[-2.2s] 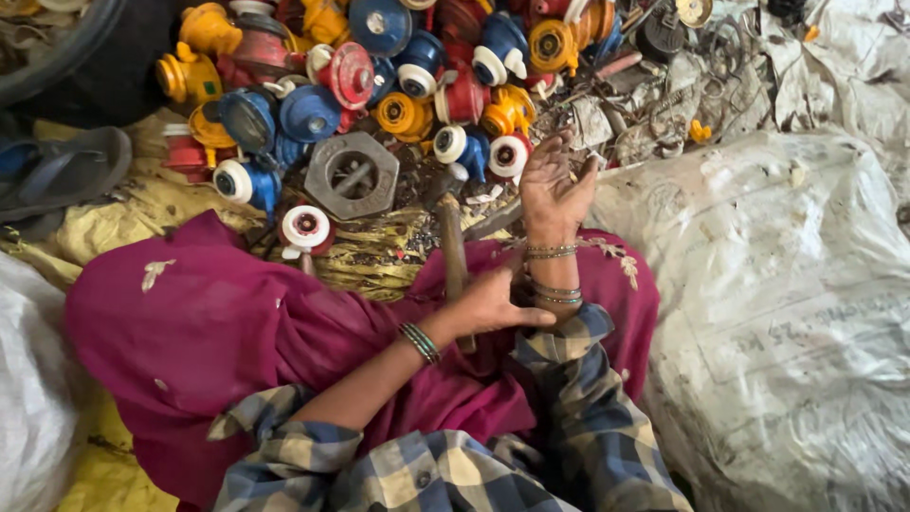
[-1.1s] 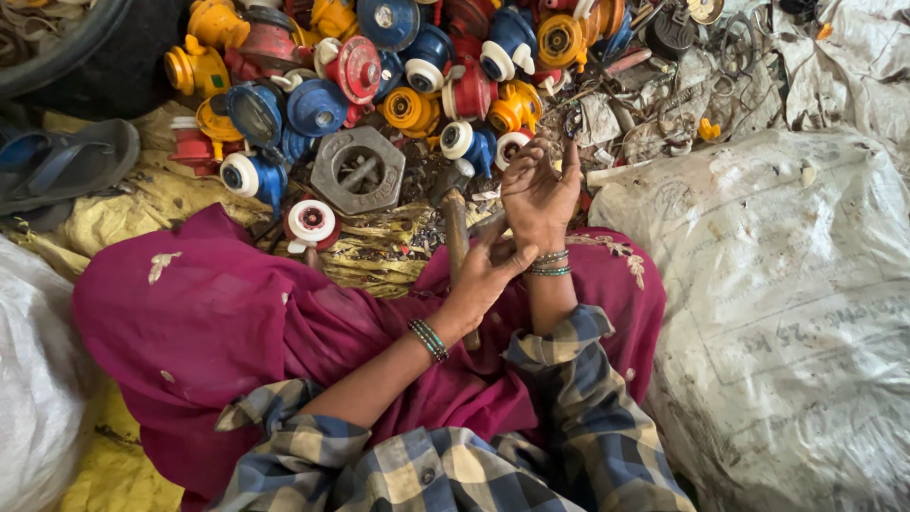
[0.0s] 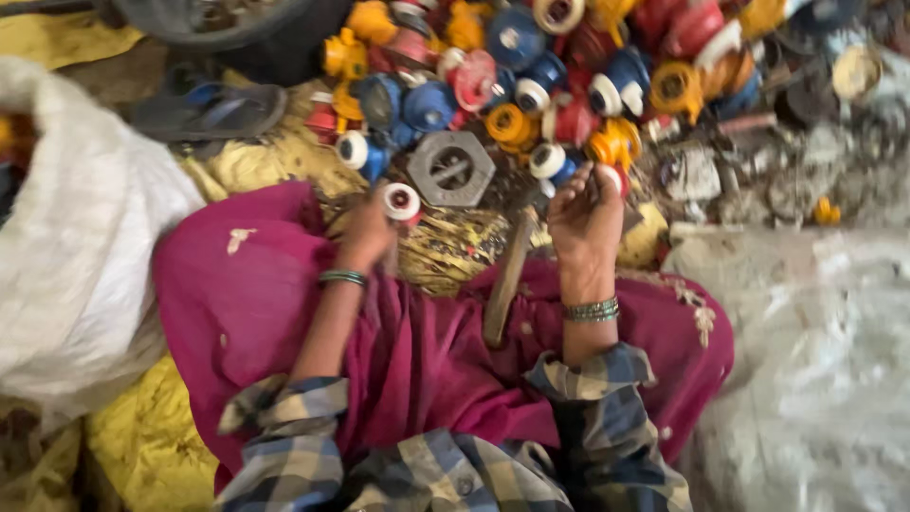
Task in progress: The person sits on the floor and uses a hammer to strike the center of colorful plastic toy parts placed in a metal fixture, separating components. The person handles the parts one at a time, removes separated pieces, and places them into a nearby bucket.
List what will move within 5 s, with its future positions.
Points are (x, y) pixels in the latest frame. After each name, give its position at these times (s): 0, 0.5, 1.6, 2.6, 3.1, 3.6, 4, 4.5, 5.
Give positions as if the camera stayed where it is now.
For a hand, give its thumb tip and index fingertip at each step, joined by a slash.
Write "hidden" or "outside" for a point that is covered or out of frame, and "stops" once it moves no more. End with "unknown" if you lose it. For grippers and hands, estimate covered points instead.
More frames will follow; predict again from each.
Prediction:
red and white plastic part: (401, 205) (410, 197) (419, 184) (412, 171) (404, 171) (415, 172) stops
hammer with wooden handle: (512, 260) (512, 260) (512, 260) (524, 273) (494, 237) (464, 208) (485, 188) (540, 133) (518, 169)
left hand: (402, 216)/(386, 176) (411, 207)/(401, 196) (412, 212)/(389, 140) (434, 192)/(396, 137) (427, 203)/(392, 156) (433, 202)/(394, 154) (432, 207)/(392, 155) (433, 206)/(394, 159) (430, 209)/(392, 164)
right hand: (603, 168)/(595, 169) (496, 195)/(489, 201) (440, 182)/(437, 192) (522, 235)/(516, 242) (462, 242)/(477, 237) (434, 207)/(450, 203) (446, 204)/(462, 193) (461, 177)/(474, 161) (493, 181)/(512, 171)

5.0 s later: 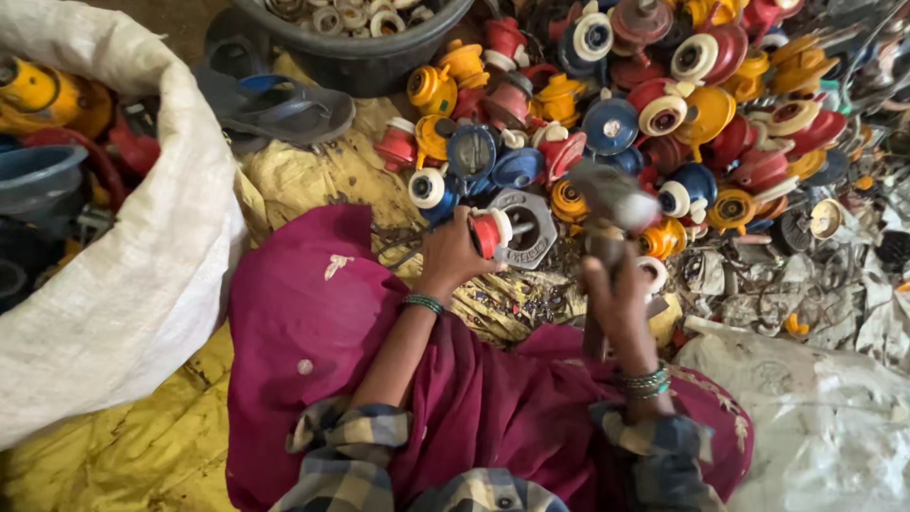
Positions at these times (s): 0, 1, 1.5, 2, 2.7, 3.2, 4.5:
hammer with wooden handle: (604, 249) (561, 243) (592, 253) (700, 249) (720, 266) (742, 240) (574, 254)
left hand: (501, 266)/(468, 214) (503, 255)/(462, 214) (495, 259)/(463, 206) (490, 256)/(470, 203) (489, 262)/(472, 209) (490, 263)/(472, 209) (501, 238)/(464, 209)
right hand: (593, 261)/(603, 252) (551, 256)/(566, 252) (565, 257)/(564, 247) (652, 262)/(647, 246) (649, 273)/(647, 248) (687, 256)/(681, 243) (564, 266)/(584, 268)

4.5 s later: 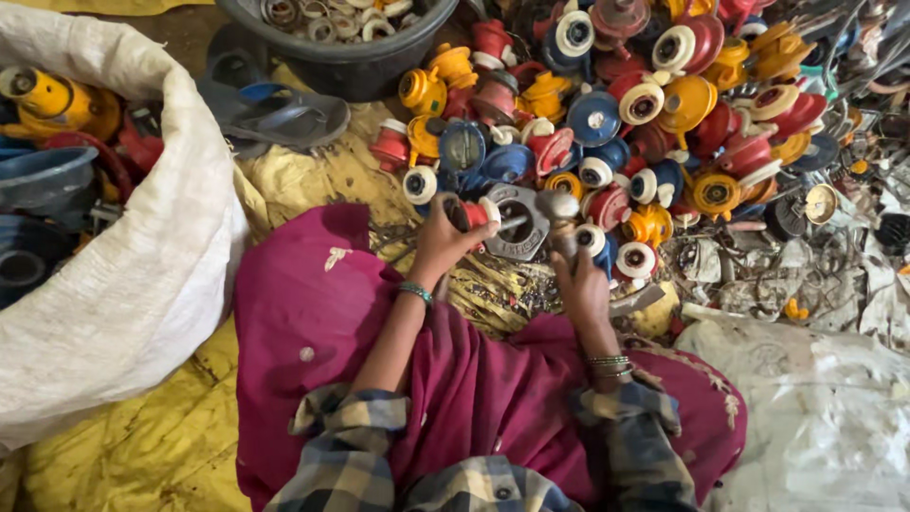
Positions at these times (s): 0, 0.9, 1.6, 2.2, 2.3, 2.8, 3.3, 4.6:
red and white plastic part: (473, 216) (474, 218) (476, 227) (479, 224) (481, 225) (477, 222) (470, 226) (469, 237)
hammer with wooden handle: (564, 242) (541, 241) (539, 242) (534, 243) (542, 246) (556, 242) (538, 247) (615, 257)
left hand: (492, 228)/(457, 202) (479, 216)/(461, 223) (455, 197)/(459, 202) (461, 195)/(466, 192) (460, 193)/(460, 188) (455, 194)/(455, 189) (441, 197)/(450, 195) (450, 221)/(455, 209)
right hand: (556, 254)/(576, 257) (535, 255)/(555, 255) (535, 255)/(552, 258) (527, 260)/(549, 259) (531, 260)/(552, 262) (545, 252)/(563, 249) (528, 260)/(548, 256) (602, 258)/(625, 247)

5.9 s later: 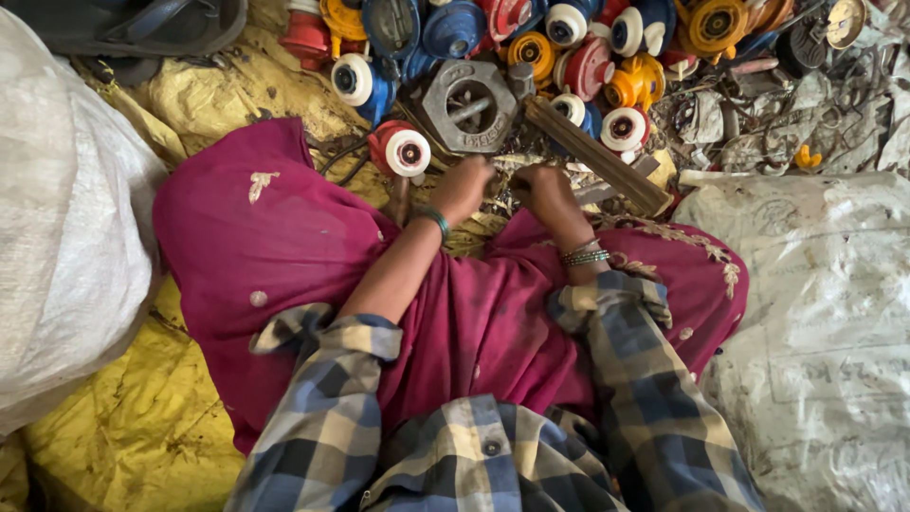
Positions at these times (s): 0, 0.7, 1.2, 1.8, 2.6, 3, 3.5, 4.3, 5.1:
left hand: (487, 180)/(486, 180) (476, 171)/(470, 170) (476, 189)/(472, 198) (486, 179)/(484, 177) (450, 183)/(448, 190) (460, 186)/(458, 194) (492, 174)/(490, 174) (465, 151)/(471, 138) (467, 155)/(469, 151)
right hand: (518, 191)/(514, 181) (487, 197)/(481, 189) (521, 162)/(522, 158) (523, 185)/(521, 178) (517, 174)/(523, 165) (523, 167)/(523, 167) (520, 152)/(499, 177) (537, 137)/(515, 146) (526, 145)/(507, 152)

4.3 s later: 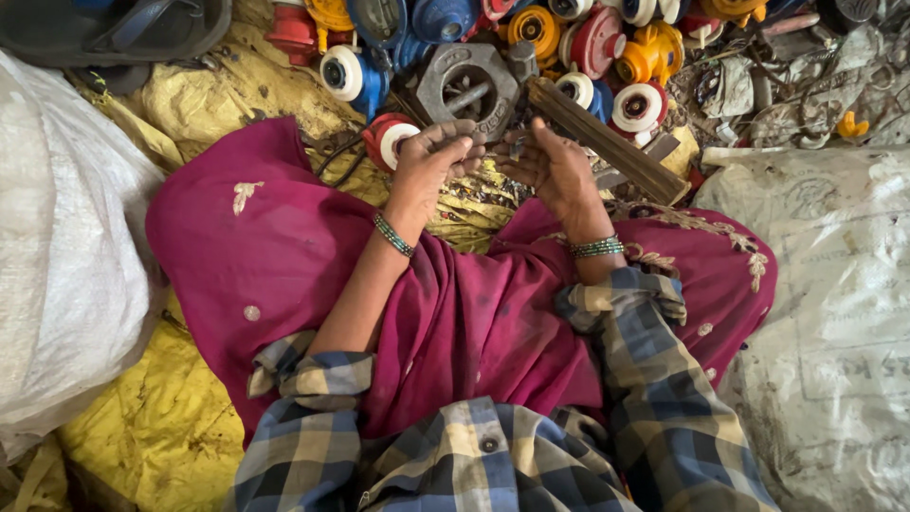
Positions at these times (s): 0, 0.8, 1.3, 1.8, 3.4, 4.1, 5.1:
red and white plastic part: (394, 142) (394, 142) (394, 142) (394, 142) (394, 142) (407, 153) (490, 154)
left hand: (464, 140)/(471, 126) (467, 143)/(470, 139) (465, 137)/(480, 151) (451, 134)/(479, 145) unknown
right hand: (541, 121)/(519, 132) (530, 130)/(510, 139) (540, 119)/(507, 135) (577, 110)/(503, 124) (500, 142)/(491, 140) (477, 174)/(476, 161) (533, 134)/(489, 131)

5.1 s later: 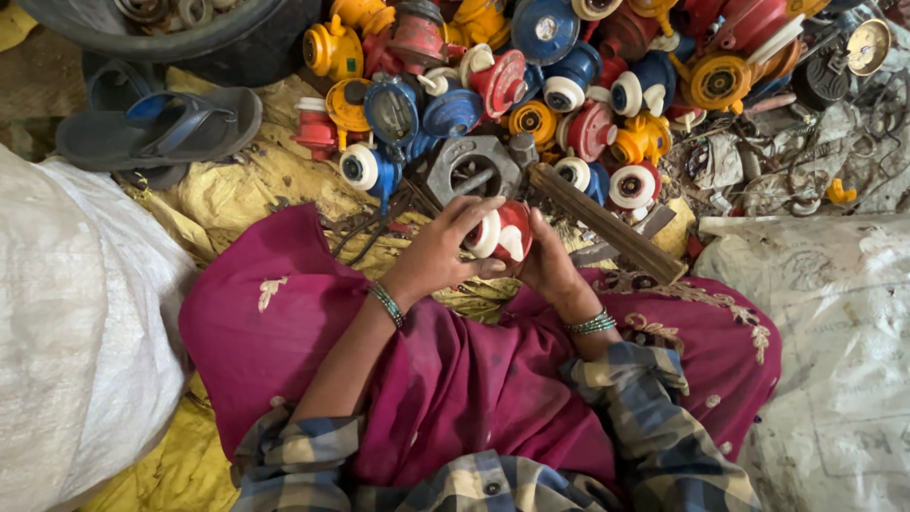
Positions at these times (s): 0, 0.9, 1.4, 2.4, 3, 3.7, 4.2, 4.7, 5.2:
red and white plastic part: (498, 232) (484, 245) (471, 228) (418, 203) (420, 191) (424, 190) (427, 190) (432, 183) (434, 186)
hammer with wooden handle: (593, 215) (593, 215) (593, 215) (593, 215) (548, 220) (548, 231) (519, 243) (493, 229) (474, 235)
left hand: (505, 275)/(499, 201) (497, 231)/(476, 206) (475, 210)/(462, 184) (380, 182)/(398, 180) (385, 160)/(400, 163) (396, 169)/(398, 163) (393, 172)/(398, 163) (396, 167)/(395, 151) (401, 165)/(395, 150)
right hand: (536, 212)/(496, 209) (514, 228)/(484, 225) (504, 222)/(469, 215) (575, 218)/(581, 193) (567, 249)/(572, 244) (551, 194)/(515, 205) (512, 263)/(530, 229) (488, 260)/(517, 200) (475, 256)/(493, 207)

